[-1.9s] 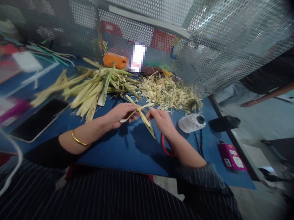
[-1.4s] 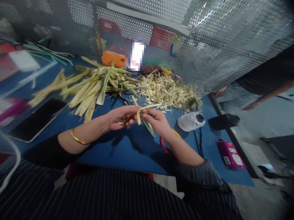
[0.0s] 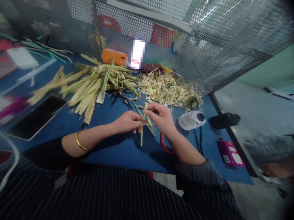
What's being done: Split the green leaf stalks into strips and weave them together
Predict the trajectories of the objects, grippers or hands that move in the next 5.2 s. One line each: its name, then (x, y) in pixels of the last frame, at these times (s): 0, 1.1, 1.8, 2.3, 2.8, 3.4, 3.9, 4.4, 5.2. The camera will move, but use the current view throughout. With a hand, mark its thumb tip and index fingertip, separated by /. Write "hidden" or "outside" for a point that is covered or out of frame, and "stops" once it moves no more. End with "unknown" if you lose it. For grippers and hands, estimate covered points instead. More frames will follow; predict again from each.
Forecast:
woven pale green leaf strips: (144, 119) (140, 111) (136, 107) (139, 111) (141, 110) (138, 109) (141, 109) (140, 109) (141, 112)
left hand: (147, 121)/(141, 130) (144, 113)/(146, 109) (139, 106)/(139, 102) (142, 112)/(142, 109) (142, 113)/(142, 112) (142, 109)/(141, 106) (144, 111)/(144, 109) (142, 110)/(143, 108) (142, 114)/(139, 113)
right hand: (146, 110)/(148, 112) (138, 122)/(131, 121) (145, 111)/(144, 109) (144, 114)/(140, 114) (146, 109)/(147, 111) (140, 116)/(140, 119) (146, 108)/(147, 108) (147, 109)/(144, 110) (144, 113)/(145, 118)

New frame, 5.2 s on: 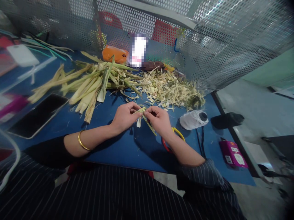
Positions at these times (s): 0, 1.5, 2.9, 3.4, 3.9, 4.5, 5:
woven pale green leaf strips: (142, 111) (144, 114) (145, 121) (144, 115) (143, 113) (141, 108) (138, 106)
left hand: (143, 113)/(140, 112) (141, 116)/(141, 116) (151, 128)/(144, 132) (148, 119)/(146, 123) (145, 114)/(144, 116) (145, 112)/(143, 113) (144, 106)/(143, 109)
right hand: (145, 112)/(146, 117) (145, 115)/(147, 118) (145, 109)/(146, 114) (148, 106)/(148, 110) (150, 106)/(150, 108) (138, 120)/(135, 118) (138, 119)/(138, 114)

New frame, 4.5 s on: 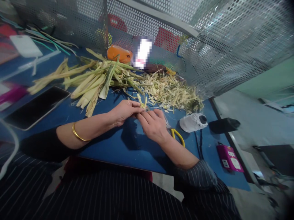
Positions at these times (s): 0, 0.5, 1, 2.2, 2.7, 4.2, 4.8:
woven pale green leaf strips: (144, 106) (141, 104) (143, 107) (147, 112) (148, 115) (148, 117) (146, 106)
left hand: (149, 110)/(145, 111) (148, 105)/(146, 107) (148, 108)/(145, 106) (151, 115)/(149, 115) (153, 120)/(150, 120) (151, 118)/(146, 124) (151, 107)/(150, 107)
right hand: (140, 118)/(138, 116) (141, 117)/(141, 112) (146, 114)/(147, 122) (150, 107)/(152, 113) (152, 107)/(155, 112) (151, 106)/(155, 114) (146, 112)/(147, 119)

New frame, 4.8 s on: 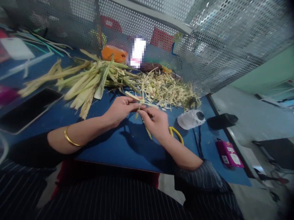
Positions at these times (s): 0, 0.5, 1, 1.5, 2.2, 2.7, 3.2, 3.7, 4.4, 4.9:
woven pale green leaf strips: (142, 104) (140, 104) (140, 104) (139, 108) (142, 113) (140, 106) (140, 108) (140, 106) (143, 112) (144, 113)
left hand: (146, 105)/(145, 105) (144, 107)/(142, 104) (143, 106)/(142, 105) (145, 108)/(141, 106) (147, 112)/(143, 113) (142, 100)/(140, 103) (145, 108)/(141, 109) (144, 104)/(141, 108) (147, 114)/(144, 115) (145, 117)/(142, 124)
right hand: (142, 110)/(143, 118) (139, 113)/(141, 122) (142, 110)/(144, 114) (139, 115)/(139, 122) (148, 103)/(149, 107) (143, 108)/(143, 113) (143, 112)/(147, 118) (145, 110)/(144, 114) (146, 105)/(147, 110) (144, 107)/(145, 107)

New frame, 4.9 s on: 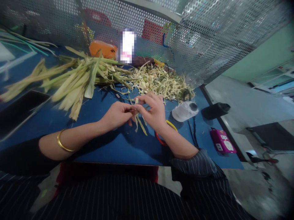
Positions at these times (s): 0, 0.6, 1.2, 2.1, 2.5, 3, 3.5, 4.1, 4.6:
woven pale green leaf strips: (136, 108) (132, 104) (133, 103) (130, 97) (132, 100) (134, 104) (136, 102) (132, 100) (133, 103)
left hand: (138, 112)/(136, 120) (134, 105)/(137, 108) (137, 104)/(139, 101) (132, 98)/(132, 93) (135, 102)/(134, 98) (139, 110)/(139, 112) (139, 106)/(138, 106) (137, 101)/(135, 97) (137, 107)/(137, 107)
right hand: (136, 103)/(137, 102) (137, 108)/(134, 110) (131, 116)/(123, 116) (141, 102)/(138, 95) (134, 108)/(131, 107) (138, 102)/(137, 104) (143, 99)/(140, 98) (137, 106)/(136, 109) (138, 103)/(138, 103)

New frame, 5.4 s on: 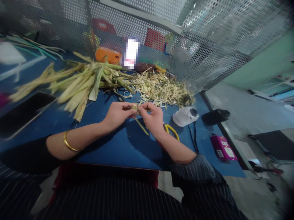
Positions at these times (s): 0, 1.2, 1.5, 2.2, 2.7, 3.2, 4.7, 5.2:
woven pale green leaf strips: (135, 108) (136, 108) (136, 109) (138, 116) (140, 118) (140, 115) (136, 102) (133, 101)
left hand: (141, 111)/(140, 108) (139, 110)/(136, 107) (138, 112)/(136, 109) (137, 119)/(136, 116) (144, 122)/(142, 124) (143, 115)/(140, 118) (141, 103)/(140, 103) (137, 99)/(135, 98)
right hand: (140, 107)/(140, 111) (140, 108)/(141, 109) (141, 108)/(141, 109) (139, 109)/(141, 113) (139, 106)/(140, 111) (146, 103)/(144, 105) (137, 109)/(139, 113) (137, 107)/(139, 111)

